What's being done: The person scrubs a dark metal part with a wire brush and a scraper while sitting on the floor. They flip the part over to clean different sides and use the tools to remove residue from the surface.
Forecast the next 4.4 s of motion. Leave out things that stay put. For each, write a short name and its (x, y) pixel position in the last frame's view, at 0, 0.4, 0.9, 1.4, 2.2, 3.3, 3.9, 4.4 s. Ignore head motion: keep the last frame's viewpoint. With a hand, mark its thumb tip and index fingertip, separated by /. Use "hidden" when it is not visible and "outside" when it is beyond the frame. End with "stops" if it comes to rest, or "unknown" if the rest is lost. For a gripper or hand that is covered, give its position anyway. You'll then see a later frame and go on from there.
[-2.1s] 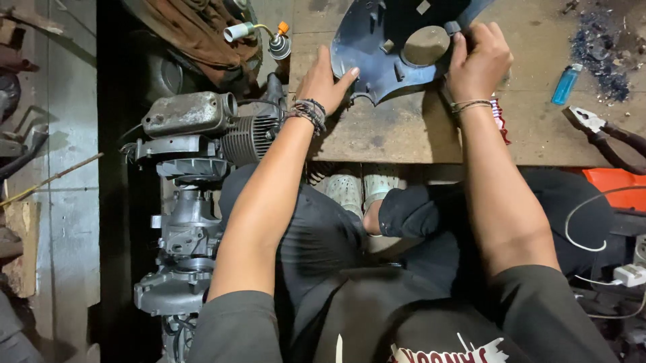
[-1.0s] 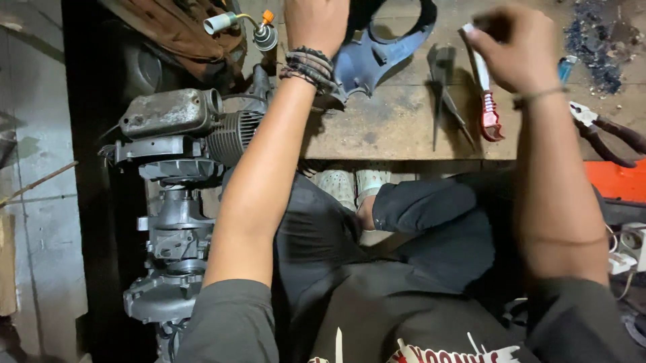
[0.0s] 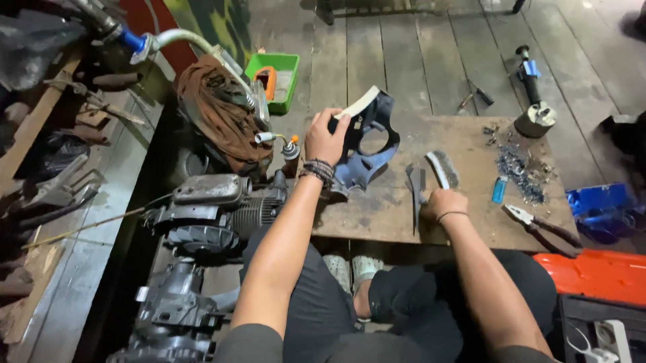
flat metal file: (420, 193) (456, 176) (419, 134) (384, 183) (374, 169) (383, 171) stops
left hand: (347, 116)/(340, 113) (346, 114)/(342, 116) (347, 112)/(339, 114) (337, 121)/(330, 121) (349, 114)/(341, 116) (357, 118)/(346, 117) stops
right hand: (430, 201)/(438, 203) (463, 187)/(477, 186) (418, 151)/(421, 151) (398, 194)/(397, 181) (389, 188)/(381, 178) (394, 185)/(389, 183) (396, 184)/(388, 184) (395, 190)/(388, 186)

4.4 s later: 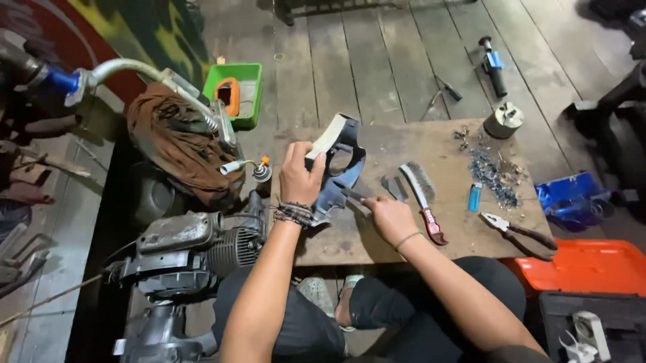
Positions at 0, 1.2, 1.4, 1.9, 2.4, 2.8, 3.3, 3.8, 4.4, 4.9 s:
right hand: (372, 211)/(365, 206) (376, 211)/(365, 201) (370, 210)/(360, 200) (370, 211)/(359, 204) (373, 212)/(368, 214) (370, 214)/(365, 209) (371, 212)/(364, 205) (376, 200)/(368, 194) (379, 204)/(373, 197) (380, 202)/(374, 195)

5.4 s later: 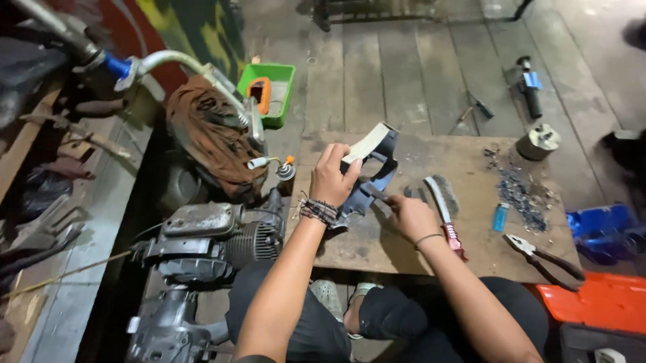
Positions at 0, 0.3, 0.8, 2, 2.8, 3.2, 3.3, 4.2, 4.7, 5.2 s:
left hand: (359, 159)/(347, 153) (350, 158)/(341, 154) (352, 160)/(342, 156) (351, 158)/(340, 153) (360, 163)/(350, 155) (351, 159)/(342, 154) stops

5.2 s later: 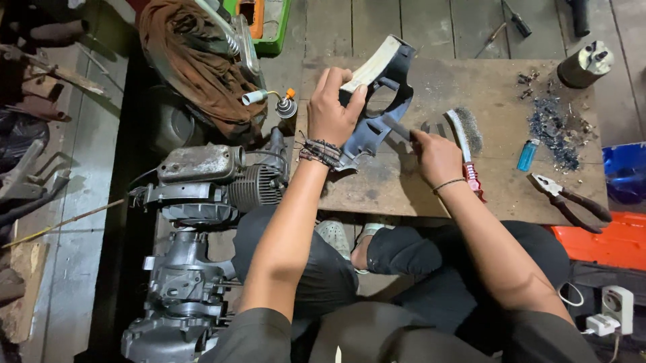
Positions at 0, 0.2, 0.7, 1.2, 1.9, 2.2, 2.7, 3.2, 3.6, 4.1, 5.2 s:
right hand: (416, 148)/(410, 131) (417, 146)/(410, 128) (416, 142)/(421, 144) (418, 140)/(416, 138) (426, 145)/(418, 137) (428, 146)/(421, 139) (426, 146)/(420, 140) (422, 145)/(414, 137) stops

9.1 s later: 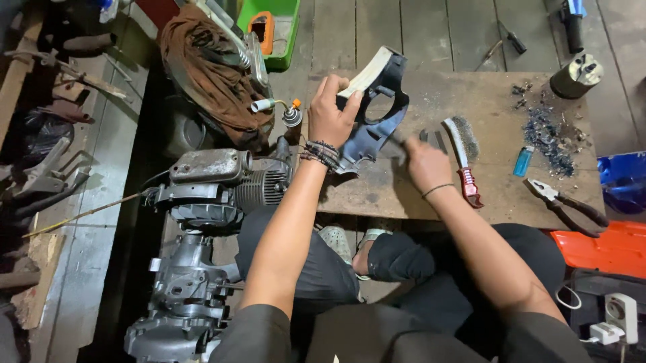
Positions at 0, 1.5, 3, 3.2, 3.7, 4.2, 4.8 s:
flat metal file: (399, 145) (403, 133) (411, 135) stops
right hand: (414, 152)/(409, 148) (410, 149)/(415, 145) (428, 142)/(430, 141) (428, 140)/(428, 138) (425, 139)/(425, 138) (426, 145)/(424, 139) (428, 145)/(431, 149)

